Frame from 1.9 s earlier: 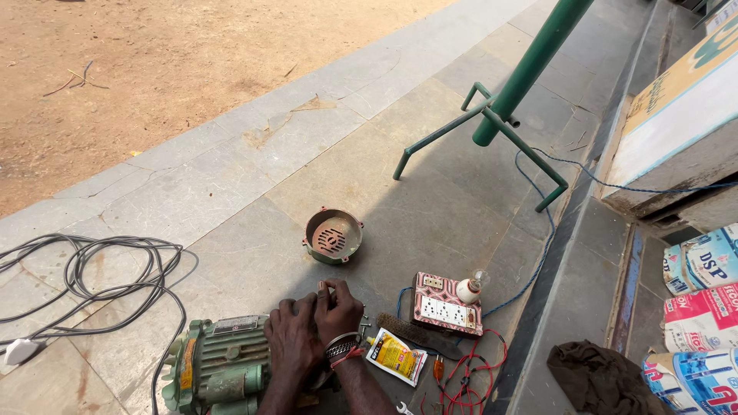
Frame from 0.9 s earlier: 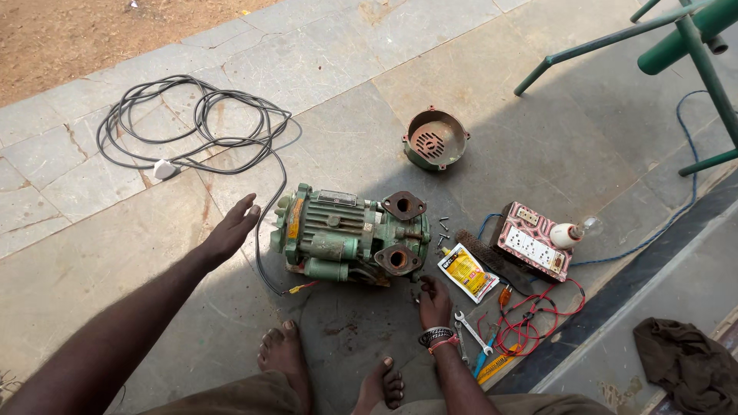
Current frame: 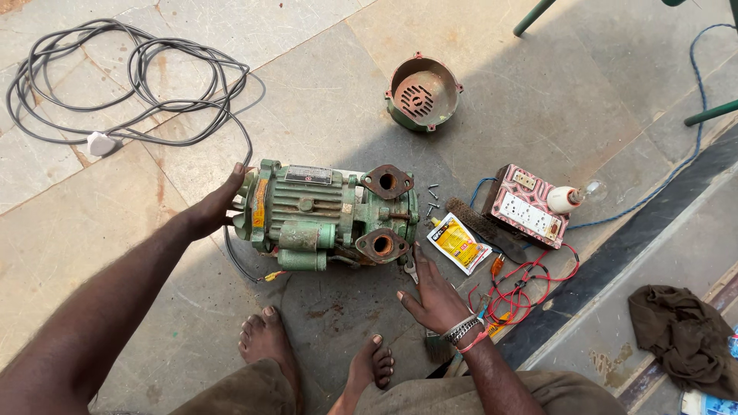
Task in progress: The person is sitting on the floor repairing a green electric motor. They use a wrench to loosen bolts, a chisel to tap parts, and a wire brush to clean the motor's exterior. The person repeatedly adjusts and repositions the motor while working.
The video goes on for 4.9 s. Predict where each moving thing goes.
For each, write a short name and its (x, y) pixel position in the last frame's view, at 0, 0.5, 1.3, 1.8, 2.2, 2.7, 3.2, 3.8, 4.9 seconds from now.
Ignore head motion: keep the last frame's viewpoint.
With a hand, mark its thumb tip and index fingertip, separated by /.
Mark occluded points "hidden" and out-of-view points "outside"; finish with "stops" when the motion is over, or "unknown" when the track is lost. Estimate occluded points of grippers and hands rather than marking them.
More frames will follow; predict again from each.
green electric pump motor: (326, 216) (327, 206) (319, 215) (332, 211) (325, 210) (320, 215) (325, 213) (332, 211) (321, 194)
left hand: (239, 165)/(256, 171) (238, 163)/(254, 174) (250, 157)/(260, 204) (264, 180)/(272, 166) (254, 169)/(263, 178) (261, 159)/(257, 199) (260, 174)/(263, 181) (259, 188)/(275, 185) (245, 153)/(251, 193)
right hand: (401, 296)/(420, 245) (385, 274)/(416, 223) (405, 285)/(430, 234) (411, 287)/(437, 236) (408, 286)/(433, 234) (408, 287)/(427, 247) (409, 284)/(434, 234) (411, 283)/(433, 237) (317, 227)/(318, 198)

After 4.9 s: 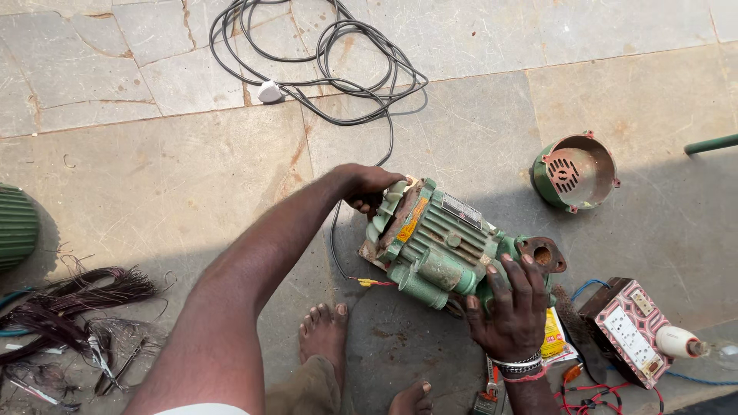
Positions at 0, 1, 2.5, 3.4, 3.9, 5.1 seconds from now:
green electric pump motor: (455, 248) (431, 236) (442, 251) (443, 260) (444, 264) (450, 271)
left hand: (409, 179)/(390, 215) (366, 188)/(381, 164) (369, 247)/(379, 194) (370, 242)/(382, 201) (371, 233)/(383, 194) (374, 222)/(385, 185)
right hand: (474, 298)/(494, 272) (451, 284)/(465, 270) (461, 296)/(473, 283) (461, 304)/(471, 293) (463, 307)/(473, 299) (480, 335)/(489, 322)

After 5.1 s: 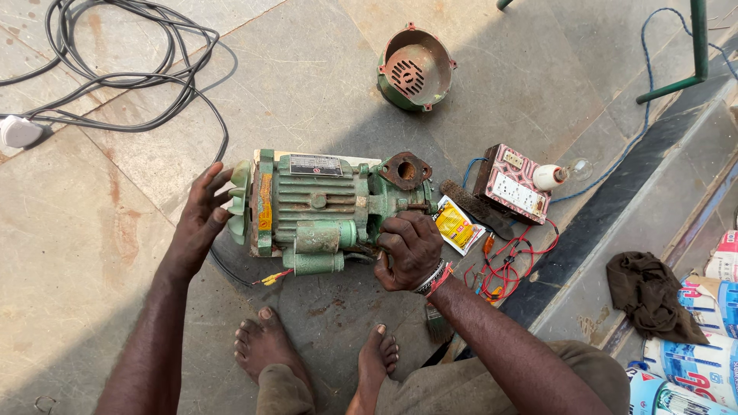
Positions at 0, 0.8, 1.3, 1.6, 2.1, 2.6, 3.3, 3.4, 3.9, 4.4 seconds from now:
green electric pump motor: (329, 211) (327, 211) (328, 213) (328, 211) (323, 213) (322, 213) (342, 203) stops
left hand: (222, 205)/(222, 160) (235, 213)/(244, 173) (243, 155)/(244, 208) (255, 231)/(237, 173) (243, 162)/(222, 182) (247, 154)/(252, 186) (343, 235)/(331, 197) (344, 236)/(331, 198) (345, 230)/(335, 202) (362, 219)/(349, 167)
right hand: (385, 252)/(384, 238) (391, 246)/(390, 235) (391, 248)/(389, 236) (390, 244)/(387, 233) (391, 243)/(390, 234) (399, 241)/(398, 232) (374, 230)/(371, 194) (375, 230)/(371, 195) (372, 229)/(370, 197) (369, 232)/(377, 195)

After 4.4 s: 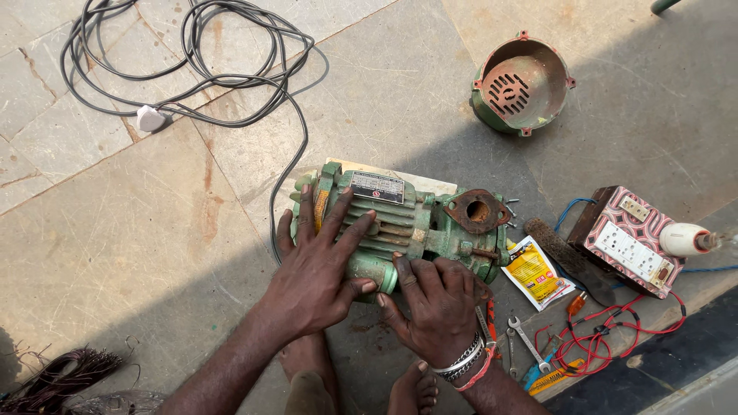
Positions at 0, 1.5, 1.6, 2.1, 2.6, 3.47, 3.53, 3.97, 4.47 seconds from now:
green electric pump motor: (390, 233) (390, 247) (390, 247) (390, 247) (390, 247) (340, 235) (343, 238) (369, 246) (390, 246)
blue metal chisel: (536, 371) (536, 371) (536, 371) (536, 371) (536, 371) (536, 371) (536, 371) (530, 404) (570, 391)
larger steel open-end wrench: (483, 326) (483, 326) (483, 326) (482, 324) (482, 322) (440, 355) stops
left hand: (375, 281)/(372, 217) outside/(363, 382) outside outside outside (447, 385)/(459, 408) (445, 386)/(455, 404) (437, 374)/(442, 380) (357, 283)/(361, 270)
right hand: (383, 297)/(402, 254) outside/(638, 410) (637, 403)/(635, 376) (562, 409)/(558, 388) (554, 402)/(551, 366) (603, 363)/(604, 368) (589, 382)/(597, 390) (529, 388)/(539, 412) (573, 396)/(565, 402)

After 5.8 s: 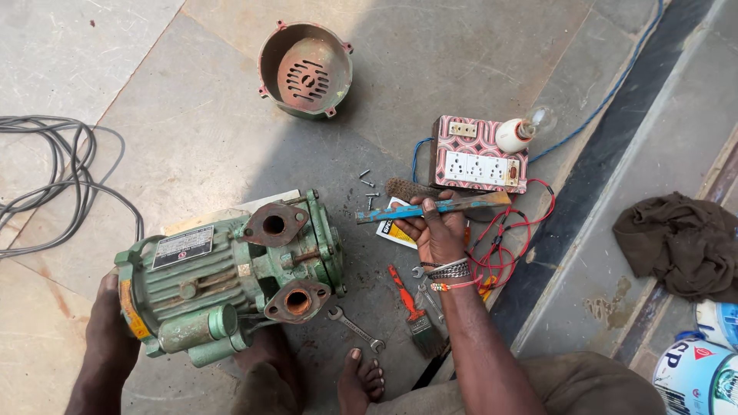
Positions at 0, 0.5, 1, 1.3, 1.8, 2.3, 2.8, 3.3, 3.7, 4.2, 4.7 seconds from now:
green electric pump motor: (228, 277) (218, 279) (218, 282) (216, 284) (221, 280) (225, 279) (213, 285) (209, 286) (214, 282) (208, 283) (215, 280)
blue metal chisel: (431, 207) (422, 185) (394, 194) (432, 215) (496, 155) (419, 208) (450, 187) (404, 203) (421, 224) (403, 248) (444, 241)
pink socket board with light bulb: (480, 153) (480, 153) (480, 153) (480, 153) (520, 121) stops
wire brush: (424, 195) (424, 195) (424, 195) (424, 195) (444, 152) (452, 155) stops
left hand: (109, 278)/(138, 264) (127, 274)/(135, 261) (147, 290)/(134, 262) (127, 273)/(138, 255) (117, 276)/(143, 260) (106, 282)/(128, 285) (110, 282)/(143, 281) (111, 288)/(151, 284) (105, 265)/(133, 280) (97, 295)/(150, 286) (97, 279)/(119, 310)
right hand: (429, 204)/(437, 196) (431, 173)/(438, 169) (389, 182)/(394, 185) (442, 187)/(437, 193) (506, 135)/(498, 135) (421, 198)/(427, 194) (445, 176)/(454, 175) (394, 197)/(401, 195) (415, 220)/(420, 214) (393, 238)/(396, 237) (437, 237)/(436, 236)

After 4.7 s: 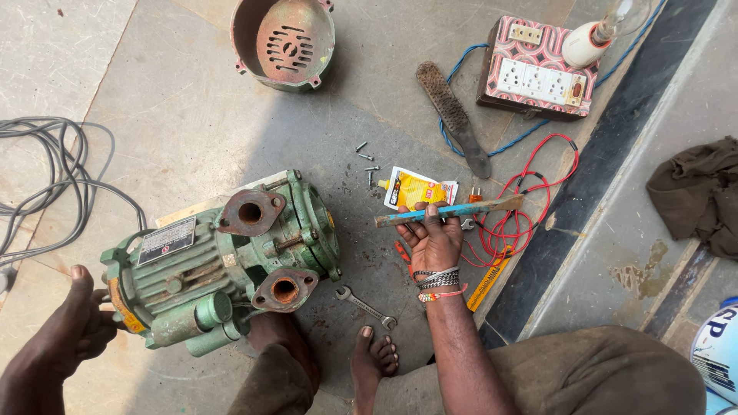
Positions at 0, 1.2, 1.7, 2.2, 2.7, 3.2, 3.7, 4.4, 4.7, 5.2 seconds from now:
blue metal chisel: (449, 211) (514, 148) (425, 164) (512, 152) (416, 188) (469, 166) (429, 172) (421, 170) (429, 156) (404, 165)
left hand: (85, 275)/(118, 302) (91, 284)/(136, 274) (97, 302)/(150, 283) (107, 304)/(142, 282) (118, 295)/(139, 272) (95, 284)/(142, 278) (76, 294)/(102, 281) (99, 281)/(147, 285) (94, 267)/(131, 269) (92, 307)/(136, 281)
right hand: (435, 208)/(435, 206) (491, 139)/(489, 135) (393, 167)/(398, 163) (503, 145)/(491, 142) (405, 188)/(399, 188) (451, 167)/(457, 161) (428, 169)/(431, 158) (407, 166)/(408, 165) (424, 154)/(422, 149) (393, 161)/(390, 163)

